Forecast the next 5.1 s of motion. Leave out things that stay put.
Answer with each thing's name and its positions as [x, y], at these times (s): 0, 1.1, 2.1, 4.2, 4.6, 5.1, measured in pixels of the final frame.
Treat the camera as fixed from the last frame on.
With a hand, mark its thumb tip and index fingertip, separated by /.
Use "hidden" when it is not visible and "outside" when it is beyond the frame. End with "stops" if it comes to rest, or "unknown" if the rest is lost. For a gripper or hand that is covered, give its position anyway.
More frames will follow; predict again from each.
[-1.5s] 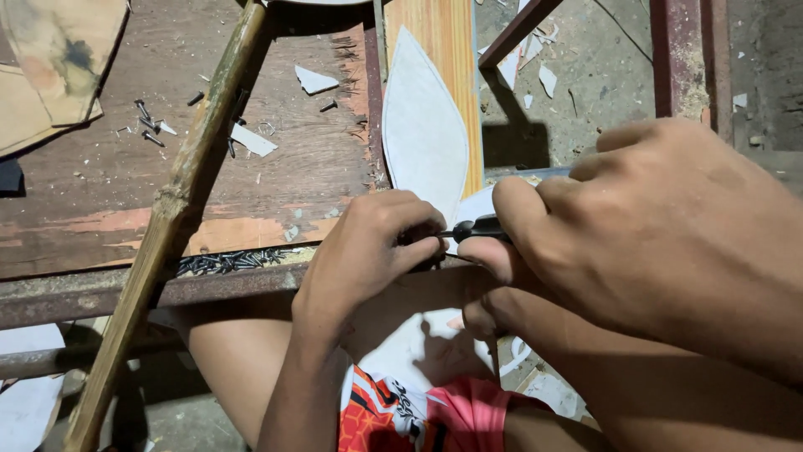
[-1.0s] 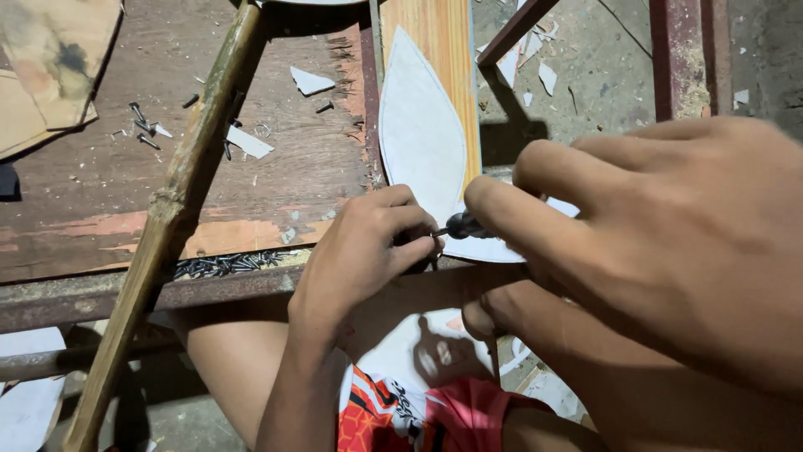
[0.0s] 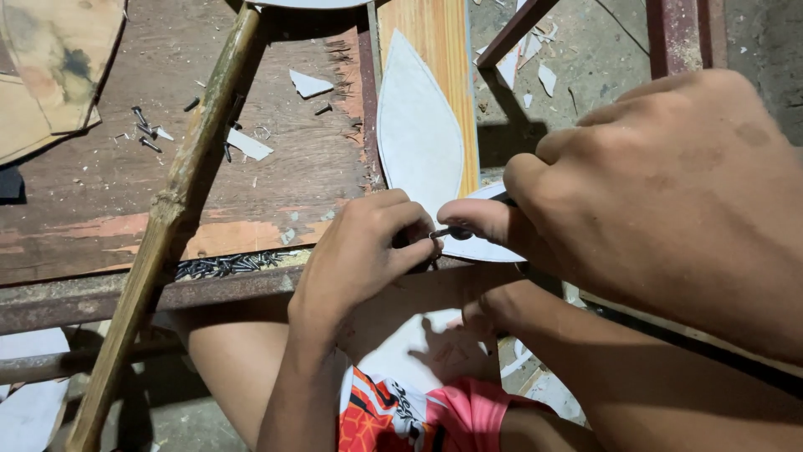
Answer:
black-handled screwdriver: [469, 230] hidden [467, 227] [513, 249] [525, 233] [527, 223]
left hand: [424, 242]/[419, 239] [440, 246]/[415, 248] [424, 239]/[435, 239] [424, 236]/[451, 224] [433, 241]/[451, 233] [425, 245]/[439, 239]
right hand: [458, 204]/[598, 225] [491, 269]/[502, 286] [447, 252]/[464, 258] [481, 295]/[608, 296] [534, 239]/[614, 240] [527, 237]/[597, 228]

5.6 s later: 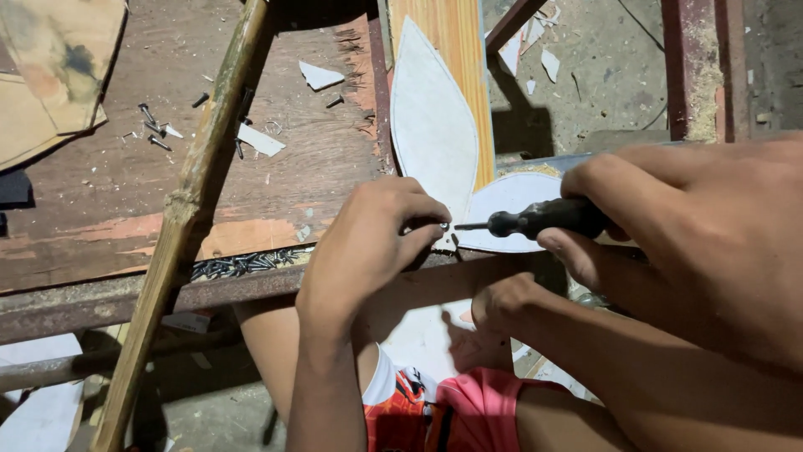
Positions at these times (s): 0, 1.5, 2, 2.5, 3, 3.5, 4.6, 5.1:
black-handled screwdriver: [540, 220] hidden hidden [506, 210] [513, 205] [480, 225] [521, 206] [492, 226]
left hand: [439, 229]/[446, 223] [439, 228]/[446, 229] [438, 229]/[448, 225] [445, 232]/[453, 221] [450, 239]/[444, 229] [458, 241]/[450, 234] [491, 232]/[489, 224] [481, 238]/[476, 221]

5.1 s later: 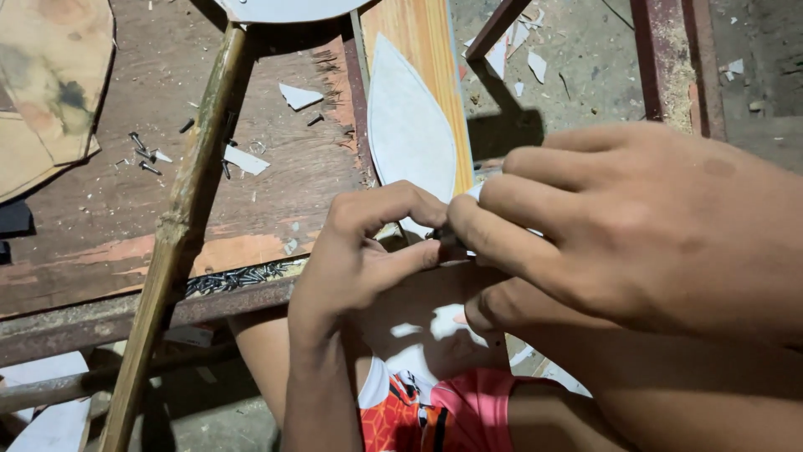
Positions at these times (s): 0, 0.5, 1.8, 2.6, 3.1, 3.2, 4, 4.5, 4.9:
black-handled screwdriver: [449, 234] [455, 239] [469, 201] [432, 173] [387, 148] [398, 152] [397, 149] [382, 155] [390, 186]
left hand: [447, 244]/[443, 228] [461, 256]/[471, 235] [442, 227]/[443, 207] [438, 212]/[423, 182] [391, 177]/[384, 164] [398, 180]/[393, 170] [391, 175]/[386, 164] [386, 186]/[375, 177] [412, 205]/[373, 194]
right hand: [477, 311]/[478, 212] [459, 246]/[576, 245] [512, 254]/[489, 194] [515, 260]/[481, 174] stops

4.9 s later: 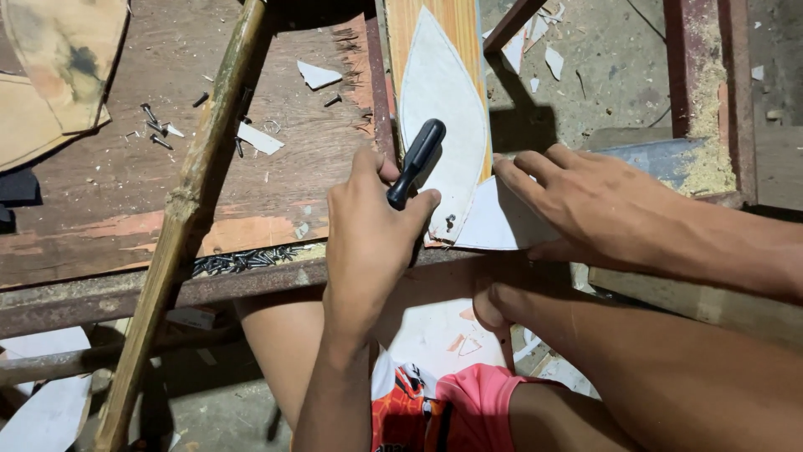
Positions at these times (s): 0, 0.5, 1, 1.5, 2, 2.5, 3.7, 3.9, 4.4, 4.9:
black-handled screwdriver: [410, 173] [408, 173] [409, 174] [411, 177] [412, 182] [420, 185] stops
left hand: [433, 194]/[393, 181] [427, 203]/[385, 184] [425, 206]/[384, 185] [423, 207]/[390, 189] [424, 207]/[392, 193] [425, 210]/[398, 199] stops
right hand: [532, 258]/[501, 163] [532, 258]/[502, 163] [535, 256]/[502, 162] [529, 242]/[499, 164] [522, 244]/[500, 171] [522, 251]/[501, 172] [530, 247]/[501, 176] [531, 249]/[503, 175] [530, 241]/[502, 174] [486, 172]/[435, 144]

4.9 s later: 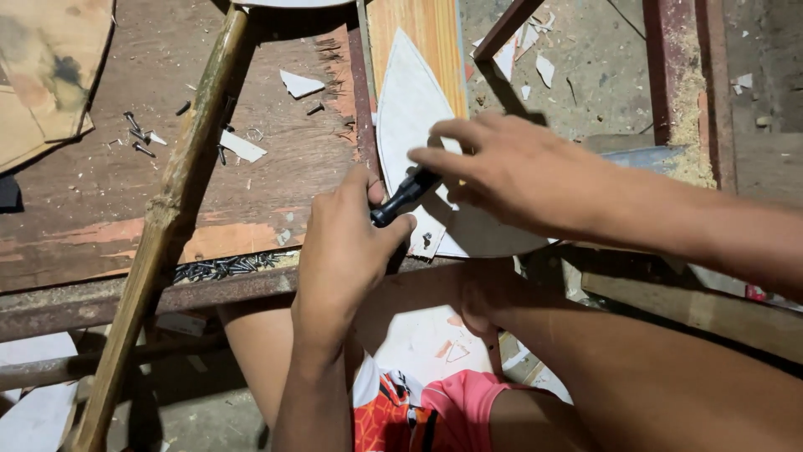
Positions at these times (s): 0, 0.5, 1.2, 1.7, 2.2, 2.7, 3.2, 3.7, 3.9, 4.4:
black-handled screwdriver: [401, 198] [465, 130] [492, 183] [487, 194] [471, 231] [487, 224] [468, 214] [464, 215] [461, 218] [453, 227]
left hand: [404, 220]/[374, 208] [408, 221]/[362, 185] [402, 223]/[379, 252] [402, 223]/[379, 253] [403, 223]/[375, 254] [405, 222]/[377, 254] [405, 223]/[377, 259] [419, 248]/[418, 202] [418, 247]/[419, 207] [418, 247]/[413, 212]
right hand: [466, 181]/[416, 152] [506, 124]/[481, 103] [529, 186]/[499, 144] [533, 206]/[490, 163] [501, 278]/[484, 201] [493, 214]/[606, 226] [491, 247]/[471, 173] [478, 292]/[461, 177] [479, 293]/[460, 179] [478, 298]/[468, 198]

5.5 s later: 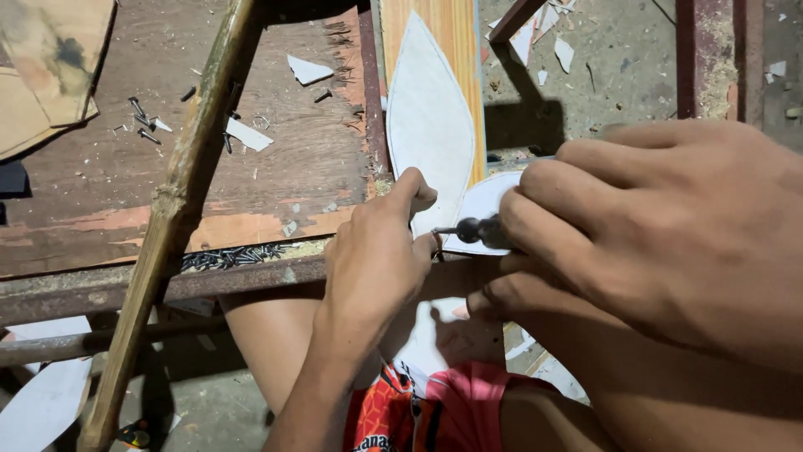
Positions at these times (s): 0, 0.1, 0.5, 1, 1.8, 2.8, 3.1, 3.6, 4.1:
black-handled screwdriver: [491, 231] [491, 235] [516, 218] [492, 233] [501, 230] [486, 227] [508, 234] [506, 225] [492, 228]
left hand: [424, 242]/[421, 204] [424, 241]/[421, 203] [430, 240]/[427, 210] [436, 238]/[434, 224] stops
right hand: [478, 297]/[542, 220] [482, 274]/[563, 233] [498, 226]/[596, 226] [506, 314]/[510, 215] [471, 248]/[582, 234] [502, 315]/[495, 203] [492, 233]/[580, 238] [504, 252]/[562, 214] [507, 312]/[493, 194]

